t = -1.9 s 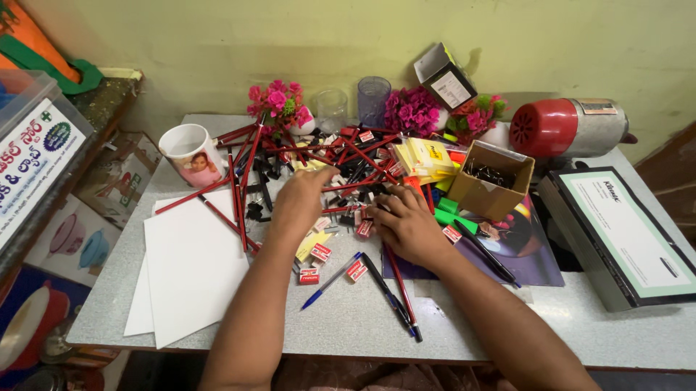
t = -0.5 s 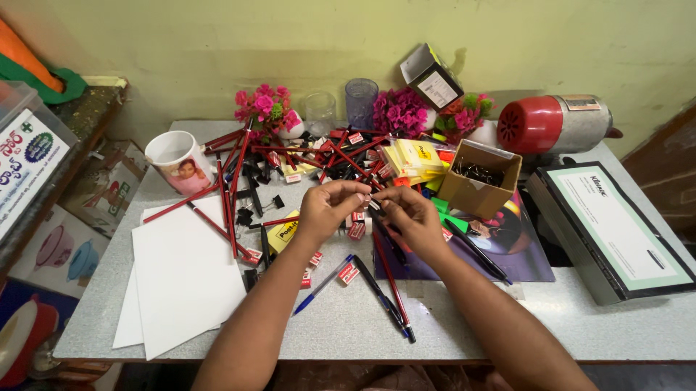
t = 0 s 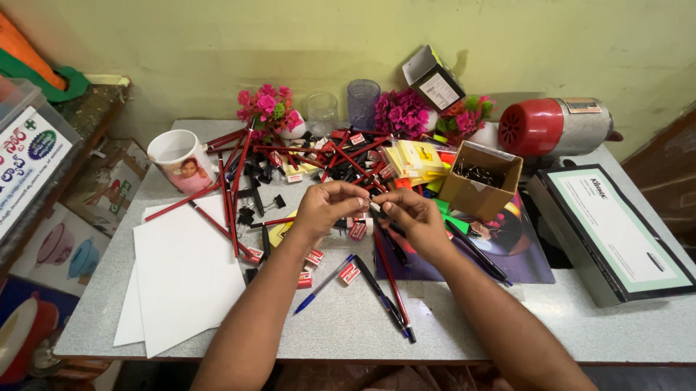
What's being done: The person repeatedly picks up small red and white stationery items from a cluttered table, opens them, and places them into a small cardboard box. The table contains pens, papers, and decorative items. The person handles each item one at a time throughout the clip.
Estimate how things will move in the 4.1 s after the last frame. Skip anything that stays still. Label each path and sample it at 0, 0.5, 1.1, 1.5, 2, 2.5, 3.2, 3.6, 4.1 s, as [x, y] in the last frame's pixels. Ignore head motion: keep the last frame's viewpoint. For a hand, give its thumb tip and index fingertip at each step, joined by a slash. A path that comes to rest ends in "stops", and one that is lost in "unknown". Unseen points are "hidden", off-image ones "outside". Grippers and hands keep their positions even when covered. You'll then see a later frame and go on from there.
small black binder clip: [372, 203] [381, 201] [387, 203] [474, 167] hidden hidden hidden hidden hidden
small black binder clip: hidden hidden hidden hidden hidden [343, 208] [370, 205] stops
left hand: [360, 200]/[364, 194] [378, 210]/[375, 193] [384, 209]/[386, 189] [331, 188]/[341, 181] [343, 213]/[344, 203] [344, 218]/[340, 201] [366, 195]/[358, 188] [362, 194]/[365, 187] [359, 199]/[363, 195]
right hand: [385, 207]/[376, 201] [388, 201]/[380, 192] [398, 195]/[390, 192] [479, 161]/[489, 155] [431, 178]/[432, 168] [387, 209]/[385, 200] [371, 220]/[374, 199] [377, 211]/[372, 197] [378, 213]/[372, 201]

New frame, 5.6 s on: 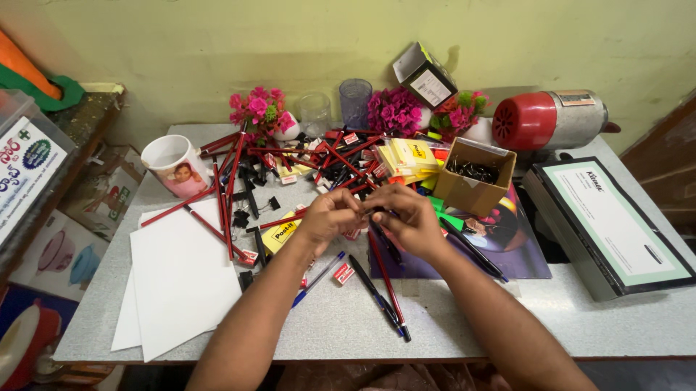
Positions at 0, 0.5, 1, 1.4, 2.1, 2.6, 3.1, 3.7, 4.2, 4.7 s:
small black binder clip: [364, 211] [368, 202] [374, 204] [470, 159] hidden hidden hidden hidden hidden hidden
small black binder clip: hidden hidden hidden hidden [354, 195] [359, 194] [377, 201] [378, 205] [377, 208] [376, 198]
left hand: [359, 214]/[354, 209] [361, 200]/[357, 198] [374, 212]/[383, 203] [323, 189]/[335, 182] [339, 205]/[352, 185] [353, 202]/[355, 178] [364, 203]/[356, 173] [363, 205]/[357, 177] [366, 206]/[359, 188] [366, 197]/[372, 191]
right hand: [374, 219]/[366, 204] [377, 214]/[375, 189] [374, 213]/[371, 189] [472, 159]/[472, 151] [369, 228]/[357, 209] [373, 211]/[373, 192] [386, 197]/[382, 192] [385, 199]/[380, 195] [387, 202]/[379, 198] [382, 198]/[378, 191]

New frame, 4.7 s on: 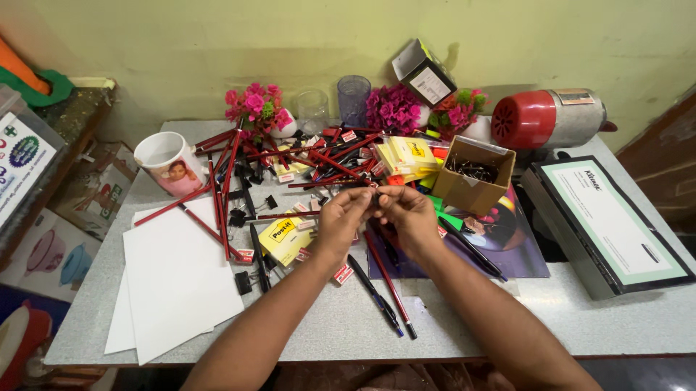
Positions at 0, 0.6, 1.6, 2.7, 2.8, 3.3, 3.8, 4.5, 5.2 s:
small black binder clip: [375, 197] [375, 195] [461, 167] hidden hidden hidden hidden hidden hidden
small black binder clip: hidden hidden hidden [328, 208] [328, 208] [334, 205] [357, 203] [379, 195] [379, 188]
left hand: [365, 195]/[371, 189] [365, 195]/[367, 188] [319, 195]/[322, 189] [319, 203]/[330, 199] [321, 207]/[330, 203] [330, 203]/[330, 196] [360, 209]/[347, 201] [371, 205]/[374, 193] [375, 211]/[371, 193]
right hand: [381, 197]/[377, 190] [380, 204]/[377, 188] [462, 164]/[472, 169] [374, 219]/[365, 206] [365, 231]/[351, 215] [358, 235]/[346, 218] [371, 216]/[364, 200] [382, 200]/[381, 182] [389, 203]/[384, 181]

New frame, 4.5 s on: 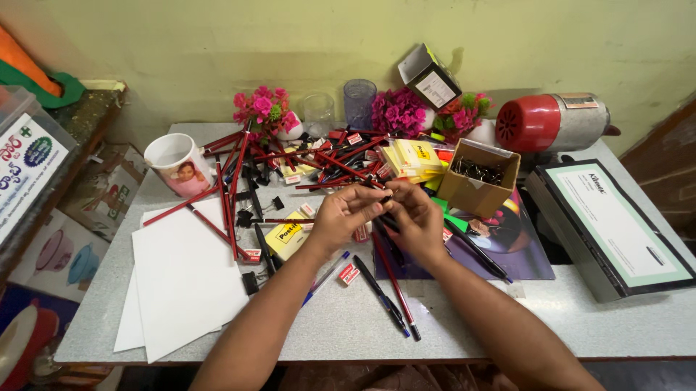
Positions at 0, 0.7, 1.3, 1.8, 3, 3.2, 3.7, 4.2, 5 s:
small black binder clip: [386, 199] [386, 192] [478, 176] hidden hidden hidden hidden hidden hidden
small black binder clip: hidden hidden hidden hidden [363, 202] [368, 202] [367, 203] [374, 197] [481, 177]
left hand: [379, 208]/[381, 196] [382, 215]/[379, 196] [283, 171]/[282, 160] [207, 175]/[194, 158] [351, 201]/[355, 193] [356, 201]/[361, 195] [356, 203]/[361, 199] [369, 208]/[359, 198] [294, 164]/[287, 148]
right hand: [388, 204]/[388, 185] [396, 207]/[391, 184] [468, 170]/[478, 159] [308, 212]/[292, 202] [373, 211]/[363, 197] [385, 212]/[370, 198] [396, 210]/[372, 200] [385, 198]/[386, 176] [483, 168]/[480, 160]

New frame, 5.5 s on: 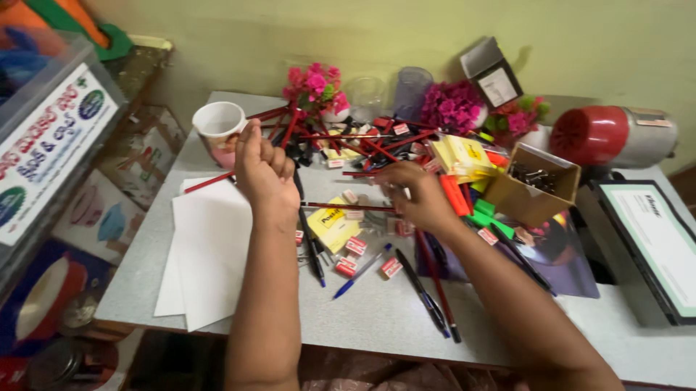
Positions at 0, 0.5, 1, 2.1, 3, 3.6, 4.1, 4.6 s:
small black binder clip: hidden hidden hidden hidden [388, 128] [392, 131] [391, 139] [407, 154]
pink artificial flowers in white pot: [318, 91] [318, 91] [318, 91] [318, 91] [328, 91] [334, 103] stops
left hand: [254, 127]/[255, 123] [243, 125]/[248, 120] [260, 128]/[264, 124] [329, 162]/[335, 147] [392, 135]/[382, 112] [395, 146]/[392, 112] [388, 145]/[398, 131] [406, 160]/[413, 134]
right hand: [386, 188]/[375, 179] [301, 203]/[287, 184] [319, 178]/[310, 174] [400, 170]/[392, 150] [396, 169]/[390, 153] [400, 174]/[392, 155] [406, 165]/[397, 151] [440, 166]/[436, 140]

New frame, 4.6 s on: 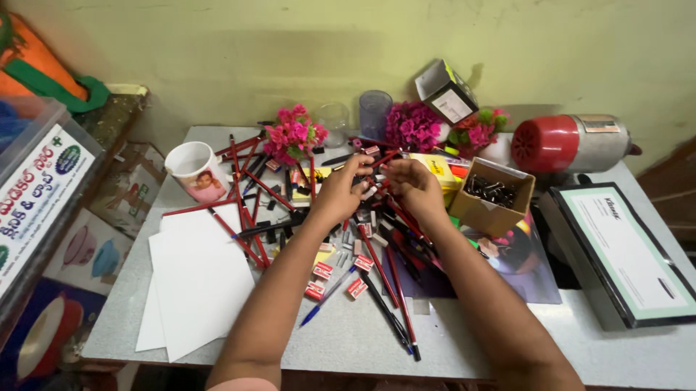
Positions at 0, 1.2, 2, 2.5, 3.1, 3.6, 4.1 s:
small black binder clip: [364, 180] [387, 187] [398, 184] [494, 175] hidden hidden hidden
small black binder clip: hidden hidden hidden hidden [377, 196] [399, 187] [395, 197]
left hand: [363, 186]/[368, 161] [380, 185]/[379, 173] [395, 187]/[395, 177] [363, 188]/[368, 180] [365, 197]/[371, 189] [397, 194]/[397, 189] [390, 193]/[393, 187]
right hand: [399, 188]/[393, 164] [398, 188]/[392, 181] [396, 186]/[396, 169] [490, 169]/[496, 161] [398, 199]/[394, 187] [405, 192]/[402, 184] [404, 194]/[399, 189]

